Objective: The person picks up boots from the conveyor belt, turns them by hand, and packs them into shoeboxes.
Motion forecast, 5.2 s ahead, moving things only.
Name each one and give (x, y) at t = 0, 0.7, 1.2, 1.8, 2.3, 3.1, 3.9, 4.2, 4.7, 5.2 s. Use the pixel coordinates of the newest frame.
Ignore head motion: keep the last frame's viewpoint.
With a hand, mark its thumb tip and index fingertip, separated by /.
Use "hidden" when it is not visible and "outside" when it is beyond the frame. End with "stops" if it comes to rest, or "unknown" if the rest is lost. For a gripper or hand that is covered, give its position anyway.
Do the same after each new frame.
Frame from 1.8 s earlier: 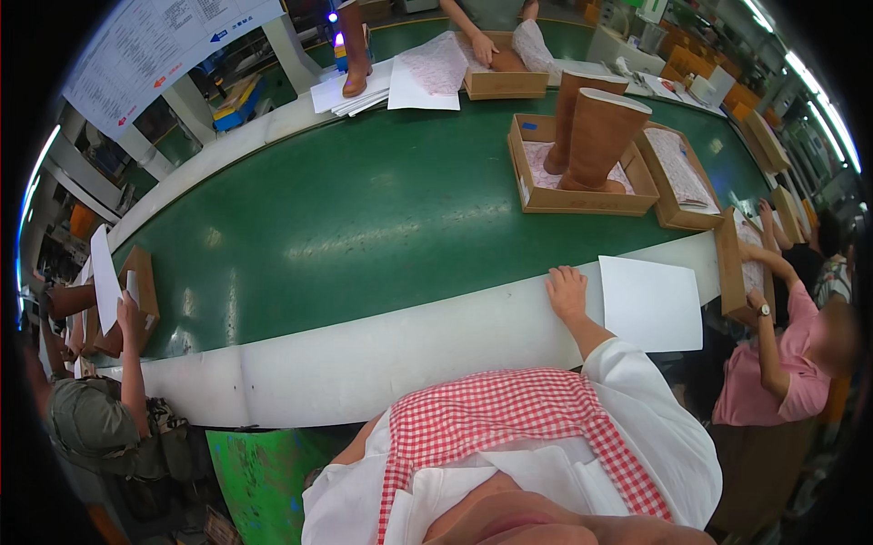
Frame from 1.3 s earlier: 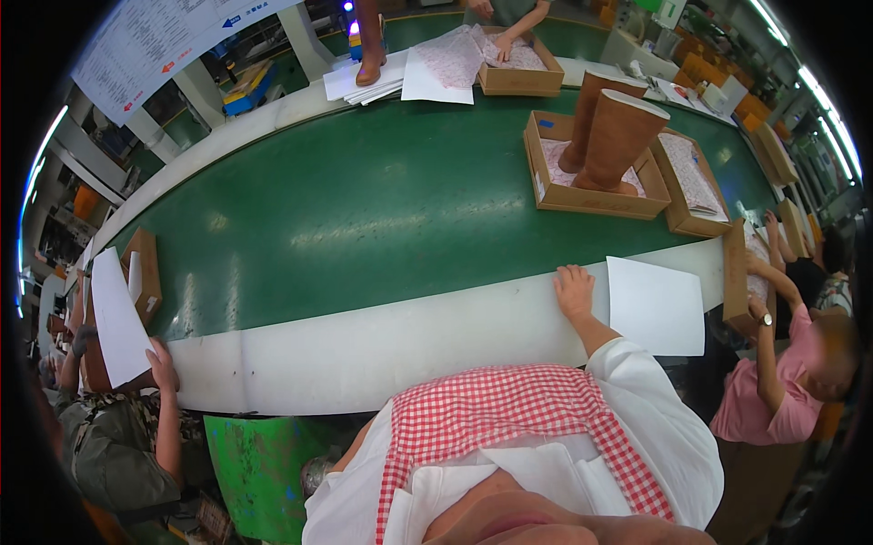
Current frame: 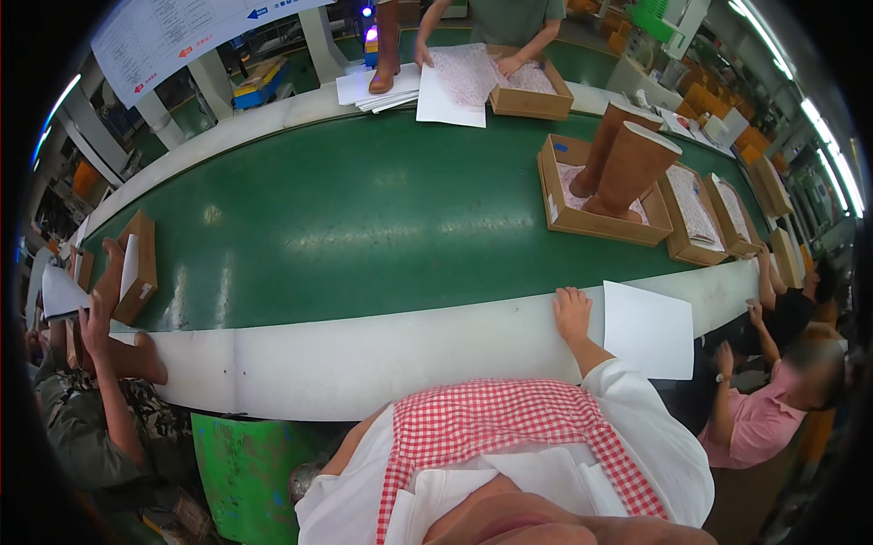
left hand: (422, 411)/(426, 404) (404, 384)/(411, 352) outside outside (239, 538)/outside outside outside outside outside outside/(452, 543)

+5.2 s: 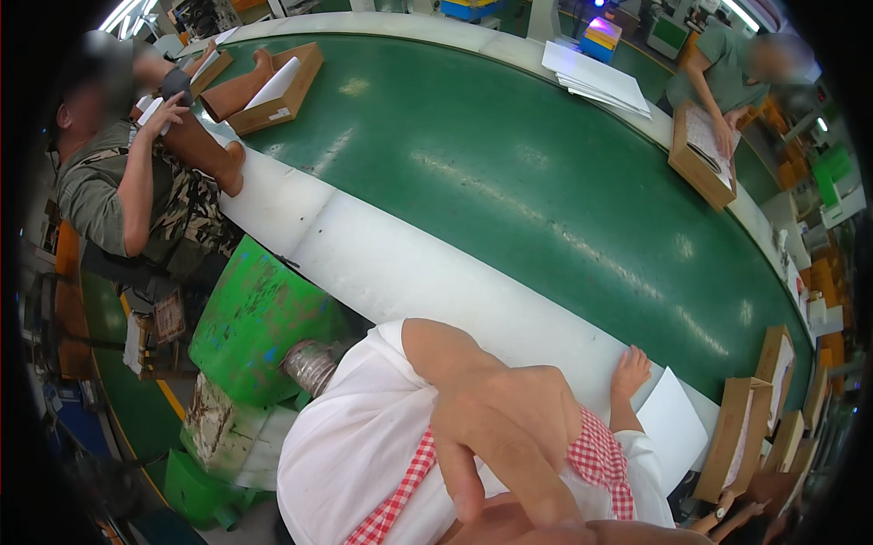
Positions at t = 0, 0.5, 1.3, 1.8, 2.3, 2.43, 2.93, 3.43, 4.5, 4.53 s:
left hand: (457, 524)/(553, 524) (503, 512)/(538, 532) (626, 539)/outside (644, 499)/(658, 498) (610, 481)/(625, 476) (607, 482)/(622, 474) (615, 490)/(646, 477) (613, 472)/(616, 455) (619, 466)/(629, 478) (619, 467)/(629, 479)

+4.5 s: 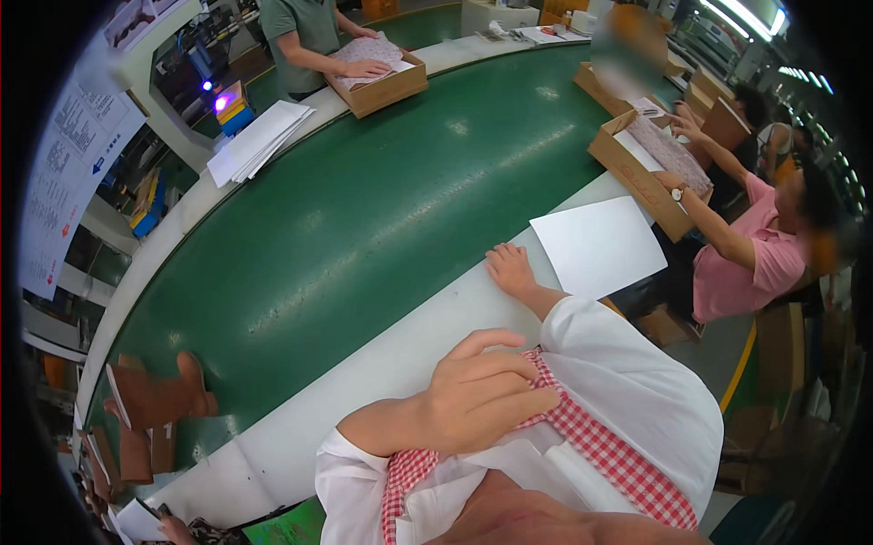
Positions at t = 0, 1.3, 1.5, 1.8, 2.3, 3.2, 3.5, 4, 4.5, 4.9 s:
left hand: (529, 398)/(546, 398) (532, 528)/(505, 522) (502, 500)/(450, 529) (521, 501)/(491, 521) (505, 509)/(504, 499) (469, 516)/(479, 493) (463, 526)/(482, 504) (481, 511)/(489, 509) (502, 493)/(503, 483) (515, 495)/(491, 470)

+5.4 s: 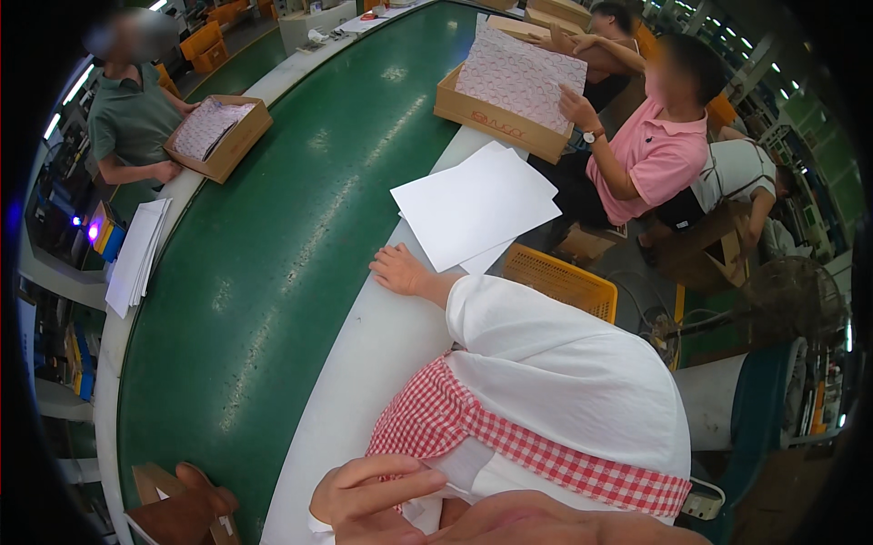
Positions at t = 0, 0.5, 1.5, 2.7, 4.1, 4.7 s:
tall brown leather boot: (184, 515) (184, 515) (184, 515) (184, 515) (203, 490) (234, 503)
left hand: (465, 530)/(411, 520) (435, 531)/(442, 524) (471, 532)/(423, 528) (242, 500)/(238, 511) (265, 433)/(258, 428) (312, 425)/(290, 425)

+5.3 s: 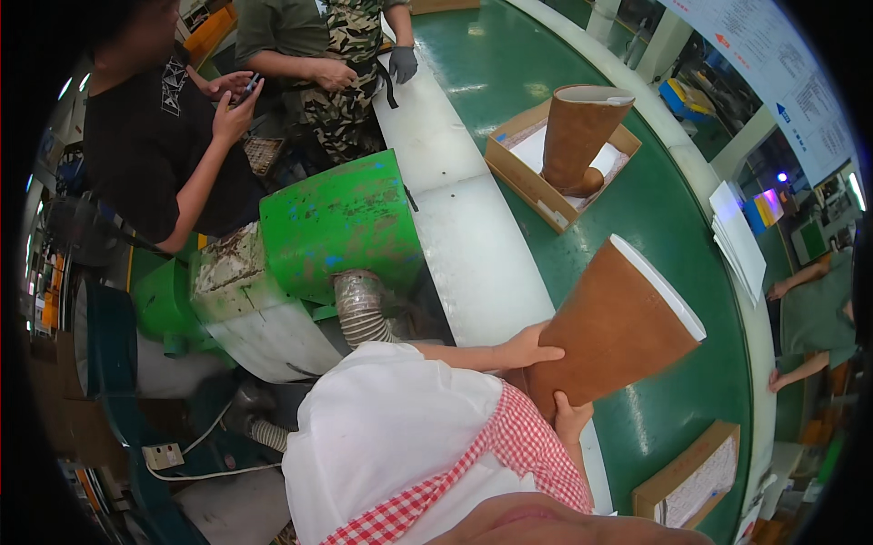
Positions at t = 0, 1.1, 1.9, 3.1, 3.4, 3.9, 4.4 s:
tall brown leather boot: (607, 334) (634, 360) (666, 371) (743, 415) (759, 370) (688, 345) (703, 375)
tall brown leather boot: (578, 139) (578, 139) (578, 139) (650, 284) (674, 229) (610, 138) (524, 166)
open cardboard shoebox with paper lining: (563, 163) (563, 163) (575, 175) (654, 326) (654, 326) (654, 326) (644, 320)
left hand: (562, 350)/(569, 326) (604, 350)/(612, 337) (588, 231)/(591, 228) (612, 285)/(627, 268) (645, 262)/(646, 232) (602, 174)/(596, 144) (486, 173)/(489, 160)
right hand: (553, 392)/(573, 378) (606, 397)/(625, 375) (623, 422)/(635, 402) (720, 464)/(740, 456) (746, 414)/(768, 403) (664, 360)/(690, 337) (652, 379)/(648, 384)

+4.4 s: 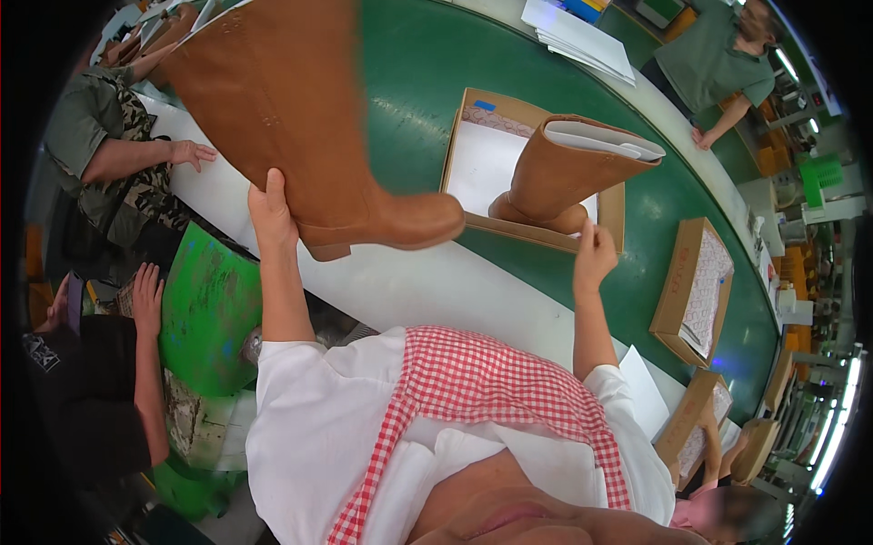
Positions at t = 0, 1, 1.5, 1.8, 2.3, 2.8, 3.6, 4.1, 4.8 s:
tall brown leather boot: (566, 174) (566, 174) (566, 174) (566, 174) (566, 174) (573, 183) (654, 190) stops
tall brown leather boot: (303, 129) (511, 238) (492, 258) (481, 284) (370, 202) (537, 59) (638, 147) stops
open cardboard shoebox with paper lining: (532, 177) (577, 220) (577, 220) (577, 220) (577, 220) (577, 220) (557, 196) (590, 200) (621, 170)
left hand: (271, 167)/(272, 150) (466, 290)/(459, 258) (443, 260)/(436, 223) (432, 290)/(427, 237) (296, 198)/(283, 153) (492, 22)/(488, 8) (471, 173)/(456, 170) (525, 184)/(515, 190) (602, 222)/(616, 214)
right hand: (583, 222)/(582, 228) (521, 277)/(552, 233) (501, 284)/(530, 242) (545, 226)/(571, 191) (606, 186)/(596, 169) (561, 184)/(596, 161) (549, 249)/(549, 262) (540, 230)/(524, 232) (543, 263)/(536, 262)

